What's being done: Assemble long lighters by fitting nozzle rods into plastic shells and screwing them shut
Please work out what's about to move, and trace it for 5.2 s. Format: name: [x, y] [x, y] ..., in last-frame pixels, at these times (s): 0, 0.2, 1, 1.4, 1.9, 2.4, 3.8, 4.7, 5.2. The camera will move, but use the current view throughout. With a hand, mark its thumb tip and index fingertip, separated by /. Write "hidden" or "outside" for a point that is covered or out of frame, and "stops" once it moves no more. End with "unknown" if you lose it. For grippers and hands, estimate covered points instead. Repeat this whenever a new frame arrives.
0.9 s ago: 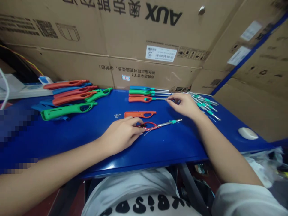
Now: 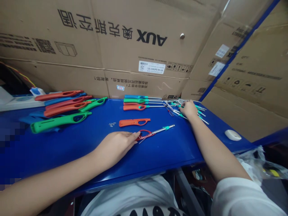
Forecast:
red lighter shell with nozzle rod: [145, 134] [145, 134] [143, 135] [144, 135] [142, 135] [140, 134] [136, 136] [140, 134] [139, 134]
small teal plastic trigger: hidden hidden hidden hidden [156, 125] [146, 129] [139, 134] stops
left hand: [136, 140]/[140, 135] [135, 140]/[141, 133] [136, 139]/[142, 132] [136, 139]/[142, 132] [137, 139]/[138, 133] [136, 139]/[136, 134] [134, 139]/[135, 134] [136, 138]/[138, 133] [131, 139]/[134, 133]

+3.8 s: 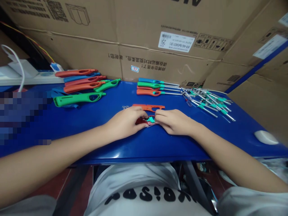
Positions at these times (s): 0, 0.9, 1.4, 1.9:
left hand: [146, 124]/[147, 120] [148, 123]/[150, 119] [143, 123]/[146, 119] [140, 124]/[143, 122]
right hand: [158, 122]/[157, 124] [166, 122]/[166, 121] [195, 99]/[192, 97] [216, 102]/[213, 100]

